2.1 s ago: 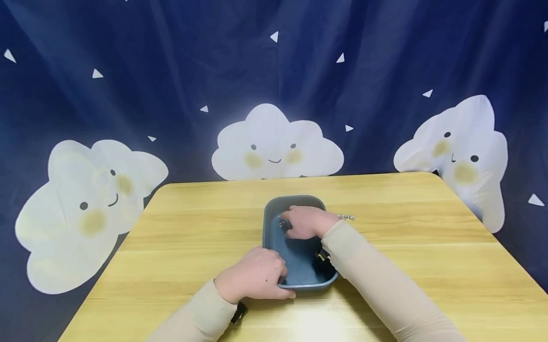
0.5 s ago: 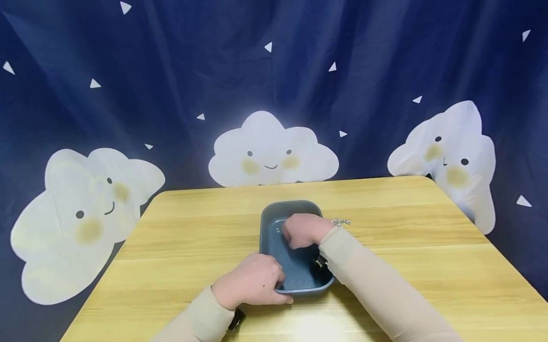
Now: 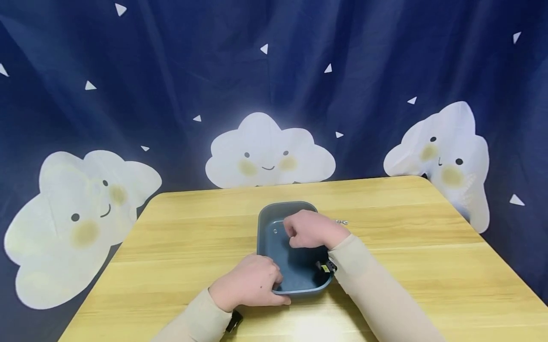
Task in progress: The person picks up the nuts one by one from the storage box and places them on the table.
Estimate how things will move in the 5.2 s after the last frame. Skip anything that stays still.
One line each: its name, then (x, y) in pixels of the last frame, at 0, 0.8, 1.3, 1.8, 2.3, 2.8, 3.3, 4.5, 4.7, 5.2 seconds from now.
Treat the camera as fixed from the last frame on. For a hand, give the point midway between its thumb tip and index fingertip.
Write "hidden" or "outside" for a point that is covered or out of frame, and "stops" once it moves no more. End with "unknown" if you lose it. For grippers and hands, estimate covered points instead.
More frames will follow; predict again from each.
small silver metal nut: (292, 235) (302, 229) (317, 224) (327, 222) (339, 222) (341, 226) (341, 228) hidden hidden hidden
right hand: (292, 240) (302, 234) (319, 228) (331, 224) (343, 223) (349, 227) (346, 228) (336, 217) (329, 216) (306, 223)

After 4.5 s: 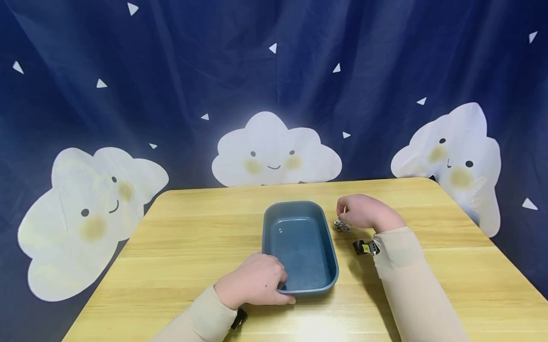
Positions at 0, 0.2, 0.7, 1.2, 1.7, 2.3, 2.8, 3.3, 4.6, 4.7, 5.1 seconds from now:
small silver metal nut: (280, 231) (280, 231) (280, 231) (280, 231) (280, 231) (280, 231) (284, 234) (288, 242) (305, 233) (310, 229) (327, 222)
right hand: (342, 218) (335, 217) (312, 223) (290, 229) (282, 236) (283, 240) (289, 242) (294, 247) (306, 236) (311, 234) (328, 225)

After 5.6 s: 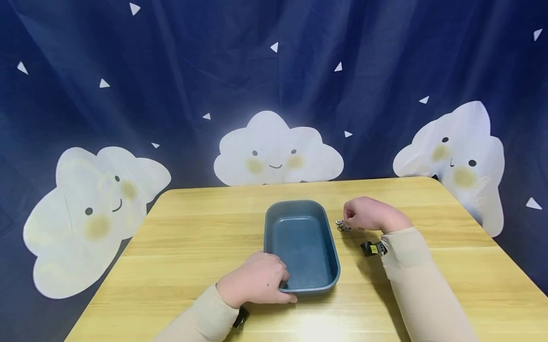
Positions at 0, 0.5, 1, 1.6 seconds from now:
right hand: (350, 223) (360, 227) (357, 229) (355, 226)

